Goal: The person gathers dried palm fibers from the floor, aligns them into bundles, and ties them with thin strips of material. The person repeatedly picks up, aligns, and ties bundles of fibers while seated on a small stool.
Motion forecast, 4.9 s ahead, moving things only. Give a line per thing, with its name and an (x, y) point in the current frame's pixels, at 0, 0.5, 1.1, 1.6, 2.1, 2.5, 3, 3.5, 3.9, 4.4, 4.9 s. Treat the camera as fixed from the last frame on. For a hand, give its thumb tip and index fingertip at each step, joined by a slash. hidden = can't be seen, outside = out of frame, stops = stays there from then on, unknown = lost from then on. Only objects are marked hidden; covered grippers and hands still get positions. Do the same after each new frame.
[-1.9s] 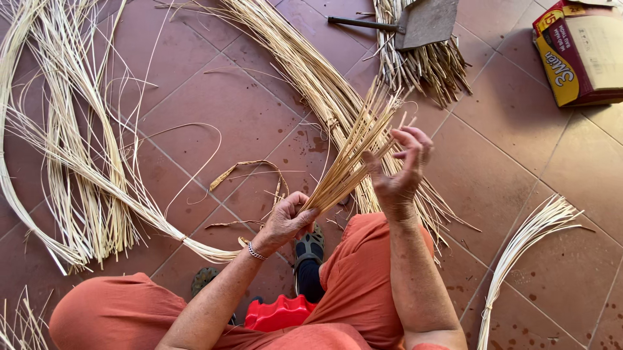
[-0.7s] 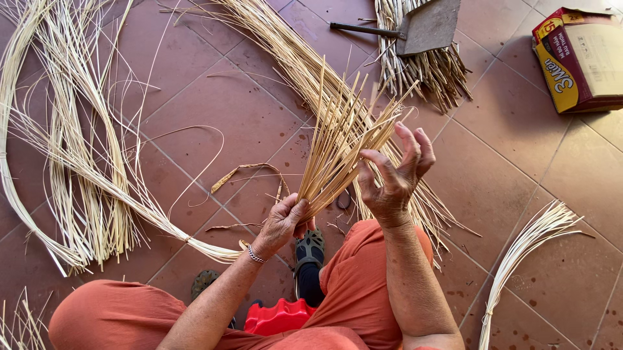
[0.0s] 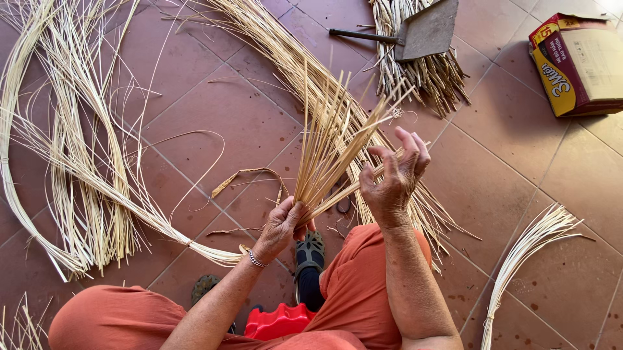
left hand: (301, 204)/(310, 212) (305, 210)/(311, 221) (310, 217)/(318, 221) (318, 222)/(323, 224) (318, 225)/(324, 223) (320, 228)/(326, 227) (321, 230)/(326, 232) (318, 227)/(324, 228) (322, 233)/(327, 233) (322, 233)/(326, 232) (309, 222)/(314, 229)
right hand: (371, 161)/(375, 155) (389, 146)/(389, 146) (405, 146)/(411, 146) (375, 148)/(378, 143) (372, 155)/(380, 147) (379, 153)/(386, 158) (399, 148)/(405, 149) (374, 158)/(379, 159) (399, 145)/(406, 148) (373, 151)/(379, 152) (431, 148)/(432, 139)

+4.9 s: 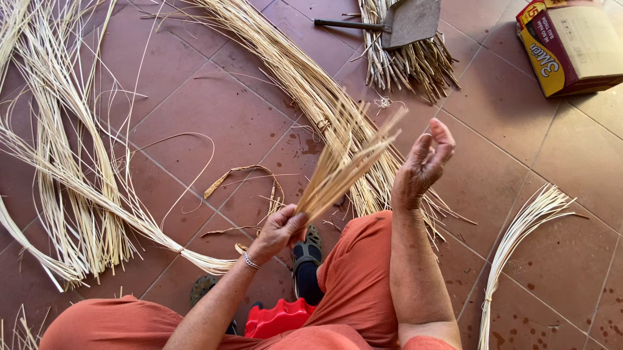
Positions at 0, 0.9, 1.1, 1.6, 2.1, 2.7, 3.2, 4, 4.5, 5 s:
long tied bundle of pale fibers: (180, 251) (183, 248) (183, 247) (183, 247) (184, 247) (176, 247) (175, 245) (211, 233) (351, 124) (259, 85)
left hand: (304, 215)/(309, 221) (296, 211)/(299, 213) (293, 209)/(298, 212) (290, 207)/(296, 211) (288, 206)/(293, 211) (299, 211)/(307, 214) (292, 198)/(302, 209) (326, 200)/(320, 187) (269, 200)/(258, 179) (269, 206)/(263, 193)
right hand: (421, 133)/(422, 124) (359, 149)/(384, 120) (360, 148)/(380, 119) (363, 150)/(369, 126) (358, 152)/(356, 145) (376, 134)/(377, 130) (365, 137)/(370, 138) (331, 165)/(333, 162) (378, 69)/(365, 80) (271, 132)/(266, 137)

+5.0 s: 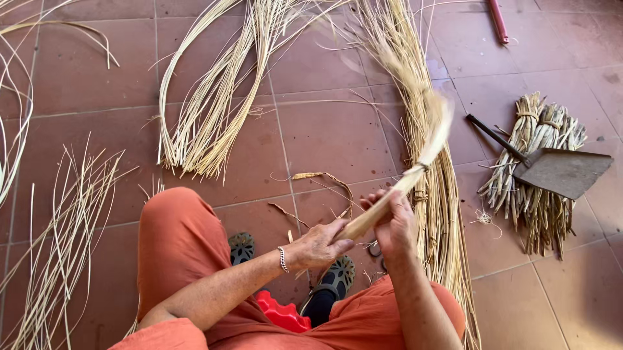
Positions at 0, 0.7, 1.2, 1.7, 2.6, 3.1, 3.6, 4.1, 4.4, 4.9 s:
long tied bundle of pale fibers: (428, 156) (441, 207) (459, 226) (426, 180) (164, 77) (173, 92) (198, 56) stops
left hand: (353, 244)/(353, 229) (282, 306)/(286, 274) (297, 181)/(297, 170) (341, 192)/(344, 188) (175, 132)/(177, 131) (171, 153)/(165, 145) (206, 151)/(200, 139) (306, 205)/(317, 191) (303, 201)/(309, 191) (294, 188)/(299, 179)
right hand: (400, 190)/(391, 190) (476, 162)/(452, 154) (613, 245)/(602, 249) (531, 130)/(539, 143) (325, 212)/(323, 210) (355, 217)/(355, 214) (391, 233)/(393, 228) (418, 312)/(418, 312) (423, 299)/(429, 298) (440, 294)/(441, 297)

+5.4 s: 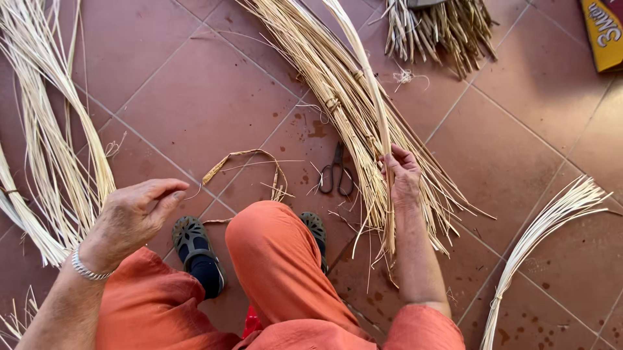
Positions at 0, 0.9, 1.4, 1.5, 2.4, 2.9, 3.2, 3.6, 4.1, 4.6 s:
slim tied bundle of pale fibers: (375, 97) (208, 118) (214, 104) (205, 107) outside outside outside outside outside outside
left hand: (180, 197)/(183, 183) (202, 99)/(208, 103) (213, 113)/(191, 105) (216, 122)/(202, 113) (94, 106)/(164, 100) (159, 138)/(170, 135) (119, 130)/(127, 128) outside (105, 221)/(117, 222) (70, 191)/(80, 192)
right hand: (390, 154)/(389, 147) (321, 200)/(321, 187) (313, 183)/(320, 184) (311, 177)/(318, 178) outside (115, 32)/(104, 33) (147, 66)/(138, 70) (178, 123)/(176, 120) (200, 127)/(199, 122) (235, 126)/(235, 122)

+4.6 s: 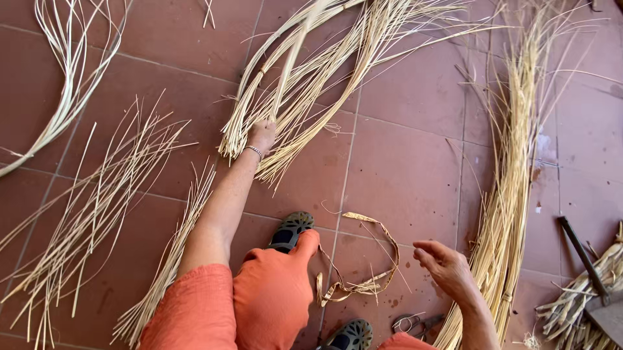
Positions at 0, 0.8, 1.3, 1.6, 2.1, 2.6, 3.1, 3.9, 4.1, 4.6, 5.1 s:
slim tied bundle of pale fibers: (294, 51) (258, 81) (263, 81) (262, 87) (282, 64) stops
thick tied bundle of tan fibers: (479, 272) (479, 272) (479, 272) (479, 272) (479, 272) (479, 272) (456, 300) (433, 306) (433, 306) (439, 305) (439, 305)
left hand: (275, 123)/(275, 128) (241, 142)/(239, 134) (229, 155)/(231, 137) (232, 164)/(233, 160) (340, 194)/(349, 190) (385, 317)/(396, 308) (376, 283)/(385, 277) (378, 284)/(384, 276) (380, 286)/(387, 278) (366, 275)/(374, 265) (362, 274)/(370, 265)
right hand: (419, 253)/(417, 244) (434, 272)/(431, 263) (436, 275)/(432, 266) (445, 270)/(444, 257) outside outside (410, 338)/(421, 339) (389, 338)/(405, 334) (384, 333)/(395, 334) (428, 349)/outside (420, 343)/(429, 345)

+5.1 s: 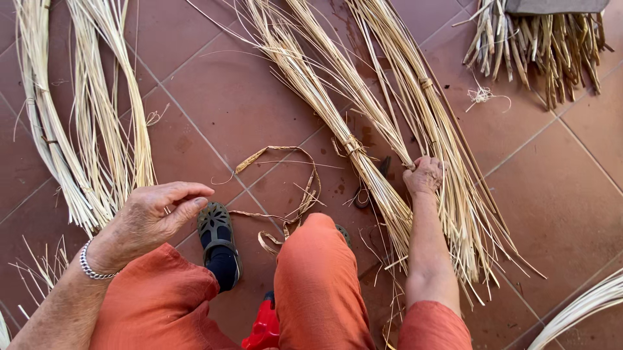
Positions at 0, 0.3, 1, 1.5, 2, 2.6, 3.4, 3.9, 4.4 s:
fiber bundle with brown binding: (395, 141) (396, 143) (402, 129) (321, 107) (274, 108) (252, 59) (229, 177) (239, 176) (232, 182)
left hand: (202, 207)/(209, 192) (211, 201)/(218, 188) (210, 196)/(219, 184) (305, 148)/(304, 129) (327, 88)/(322, 87) (302, 60)/(294, 61) (275, 157)/(273, 158) (270, 158)/(265, 150) (257, 164)/(254, 164)
right hand: (410, 171)/(417, 164) (408, 170)/(421, 161) (411, 152)/(416, 122) (356, 126)/(368, 83) (359, 162)/(358, 120) (442, 133)/(445, 109) (288, 188)/(287, 179) (298, 179)/(292, 182) (284, 188)/(285, 185)

